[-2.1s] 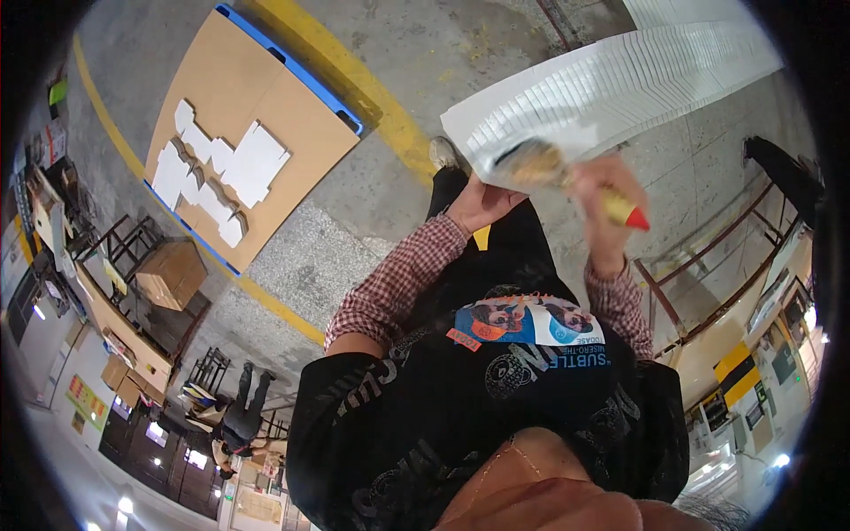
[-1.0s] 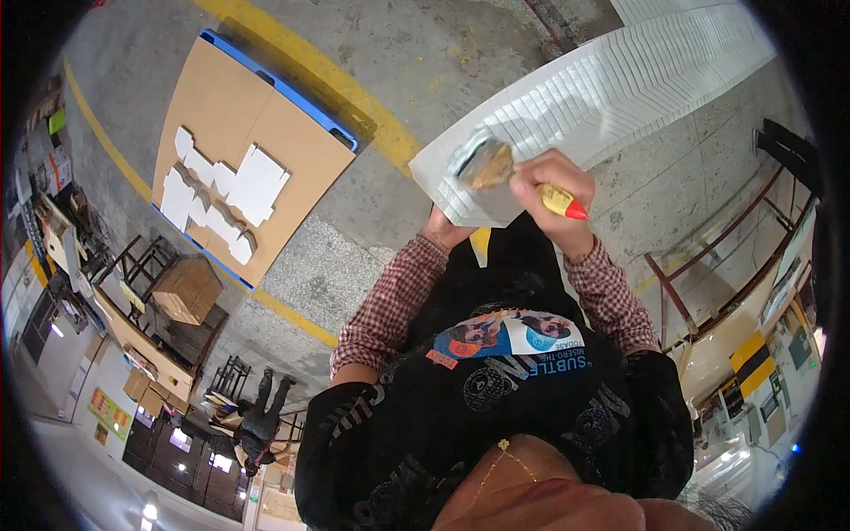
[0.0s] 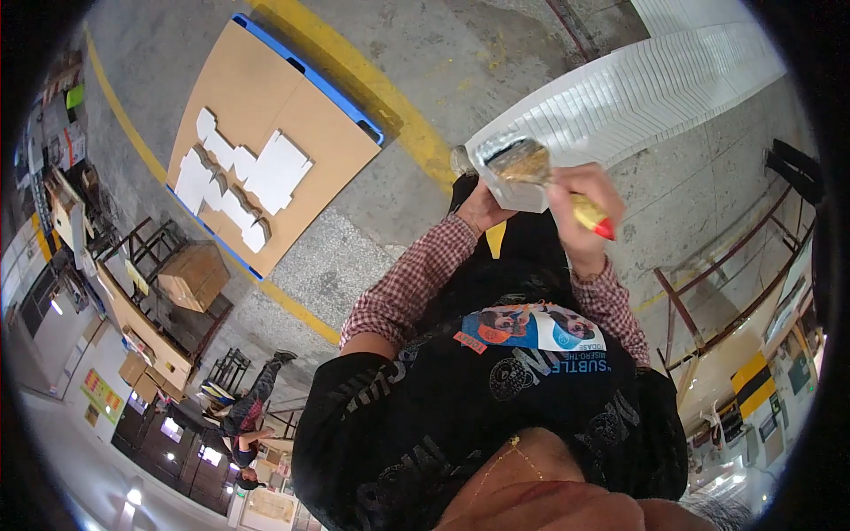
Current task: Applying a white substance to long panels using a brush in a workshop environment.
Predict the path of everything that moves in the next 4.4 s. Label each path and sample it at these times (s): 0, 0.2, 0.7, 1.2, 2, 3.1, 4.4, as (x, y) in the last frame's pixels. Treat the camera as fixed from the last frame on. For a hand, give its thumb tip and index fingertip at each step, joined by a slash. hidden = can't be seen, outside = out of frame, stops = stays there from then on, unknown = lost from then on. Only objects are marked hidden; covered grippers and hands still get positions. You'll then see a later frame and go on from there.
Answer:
paintbrush with yellow, red-tipped handle: (547, 178) (513, 225) (568, 179) (539, 205) (628, 155) (631, 136) (540, 201)
long strip of overlapping white panels: (640, 89) (639, 93) (631, 98) (630, 102) (639, 92) (635, 90) (674, 84)
right hand: (535, 198)/(548, 194) (518, 227)/(530, 223) (567, 194)/(573, 196) (553, 207)/(562, 205) (632, 157)/(636, 160) (629, 133)/(635, 141) (536, 192)/(549, 196)

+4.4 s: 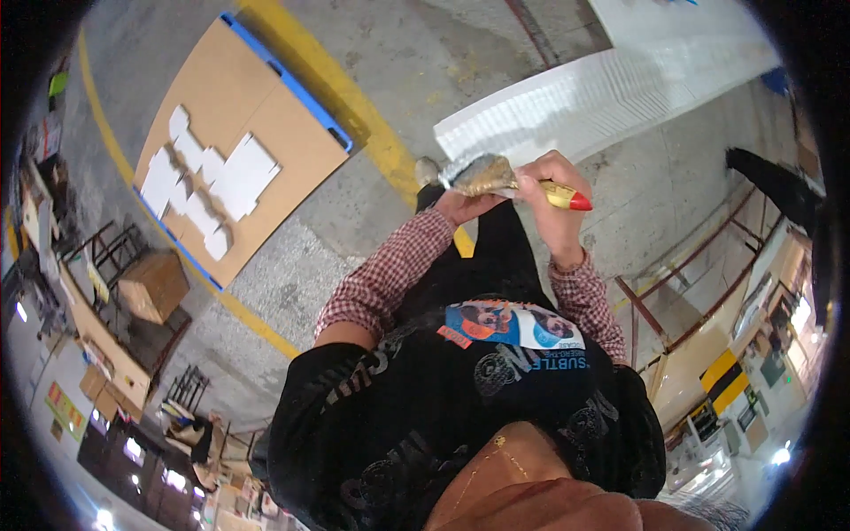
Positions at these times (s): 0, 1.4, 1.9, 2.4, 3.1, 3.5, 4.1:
paintbrush with yellow, red-tipped handle: (514, 185) (550, 112) (565, 128) (599, 136) (674, 135) hidden hidden
long strip of overlapping white panels: (631, 89) (638, 87) (650, 71) hidden hidden hidden hidden
left hand: (470, 156)/(498, 158) (438, 154)/(467, 146) (420, 143)/(445, 137) (367, 178)/(369, 163) outside outside outside
right hand: (510, 175)/(522, 179) (552, 107)/(558, 118) (572, 120)/(567, 128) (616, 134)/(609, 131) (645, 106)/(636, 98) outside (289, 45)/(284, 41)

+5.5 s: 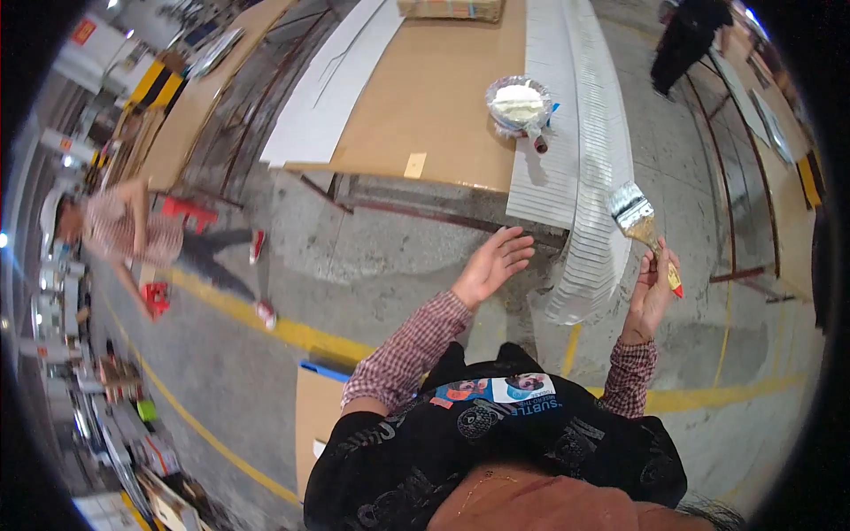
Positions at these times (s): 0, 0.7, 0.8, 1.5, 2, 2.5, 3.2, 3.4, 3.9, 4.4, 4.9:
paintbrush with yellow, red-tipped handle: (647, 235) (655, 195) (661, 180) (426, 33) (300, 65) (326, 50) (320, 101) (330, 115) (239, 203) (241, 152) (291, 101)
plastic-wrapped glue ladle: (519, 106) (516, 98) (530, 99) (287, 161) (213, 196) (211, 154) (280, 91) (305, 76) (347, 97) (345, 104) (350, 117)
left hand: (501, 229)/(519, 229) (548, 138)/(547, 143) (553, 147)/(550, 149) (325, 230)/(329, 220) (236, 246)/(240, 243) (217, 202)/(223, 197) (246, 127)/(261, 125) (267, 106)/(283, 106) (314, 100)/(320, 103) (322, 80)/(333, 89) (341, 79)/(347, 88)
right hand: (665, 254)/(665, 247) (690, 229)/(675, 209) (696, 212)/(680, 194) (466, 27)/(450, 32) (322, 53)/(309, 60) (338, 54)/(333, 52) (311, 112)/(309, 104) (310, 134)/(313, 125) (227, 204)/(237, 208) (205, 163)/(220, 156) (272, 104)/(279, 112)

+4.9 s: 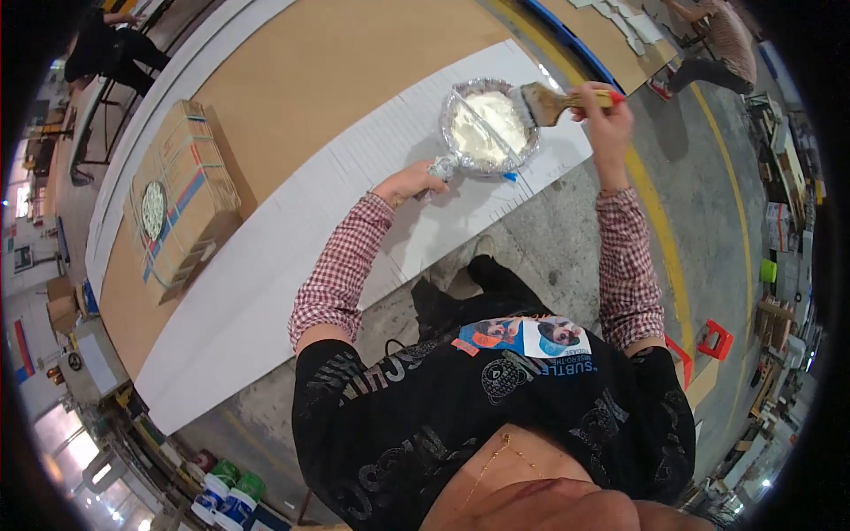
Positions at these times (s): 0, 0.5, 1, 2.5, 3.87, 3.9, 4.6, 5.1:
paintbrush with yellow, red-tipped handle: (560, 102) (503, 116) (503, 118) (539, 111) (539, 222) (542, 220) (546, 211) (560, 199)
left hand: (447, 186)/(450, 176) (448, 167)/(451, 171) (476, 252)/(472, 215) (473, 207)/(473, 184) (478, 194)/(481, 178) (479, 194)/(482, 179) (472, 201)/(476, 181) (469, 206)/(475, 183)
right hand: (592, 86)/(585, 83) (499, 92)/(508, 95) (502, 89)/(513, 96) (576, 88)/(568, 96) (549, 219)/(542, 223) (551, 218)/(545, 223) (559, 210)/(552, 212) (572, 203)/(565, 206)

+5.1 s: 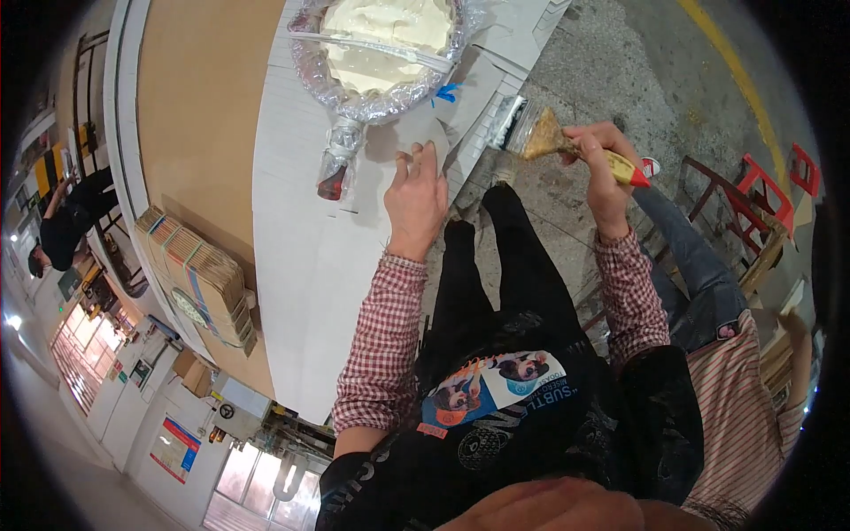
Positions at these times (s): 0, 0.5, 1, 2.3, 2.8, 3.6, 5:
paintbrush with yellow, red-tipped handle: (559, 139) (556, 141) (551, 140) (577, 140) (523, 195) (497, 227) (506, 241)
left hand: (438, 177)/(429, 143) (433, 177)/(424, 146) (433, 179)/(419, 150) (451, 220)/(395, 189) (397, 248)/(376, 218) (399, 240)/(382, 211) (390, 262)/(377, 233)
right hand: (581, 141)/(571, 147) (581, 127)/(567, 134) (580, 116)/(566, 121) (625, 141)/(606, 144) (546, 197)/(540, 203) (515, 226)/(512, 229) (518, 244)/(516, 243)

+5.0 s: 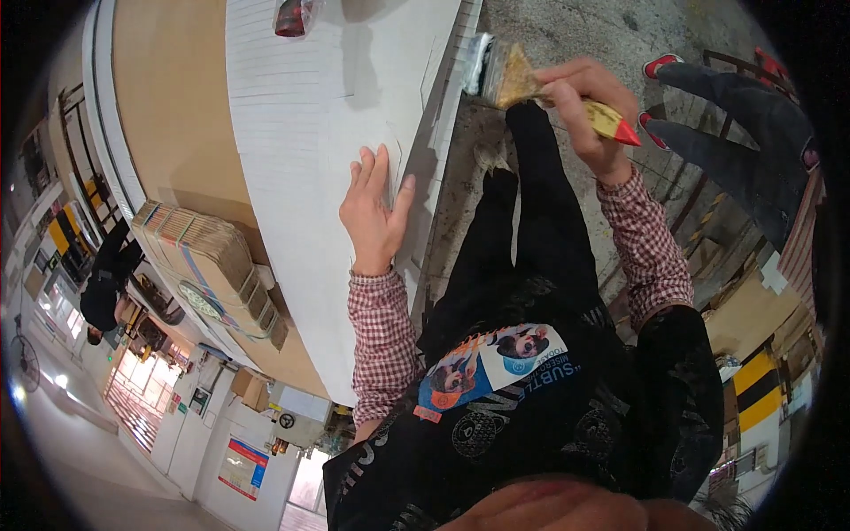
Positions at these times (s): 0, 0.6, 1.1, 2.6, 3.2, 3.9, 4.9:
paintbrush with yellow, red-tipped handle: (535, 85) (557, 132) (551, 105) (536, 191) (545, 227) (521, 245) (524, 270)
left hand: (406, 177)/(382, 146) (451, 174)/(395, 147) (423, 203)/(384, 166) (426, 237)/(389, 201) (448, 223)/(397, 205) (422, 264)/(387, 233) (427, 285)/(386, 259)
right hand: (551, 83)/(549, 87) (580, 135)/(574, 138) (565, 117)/(560, 115) (550, 197)/(548, 192) (561, 233)/(557, 231) (527, 248)/(528, 246) (531, 277)/(530, 274)

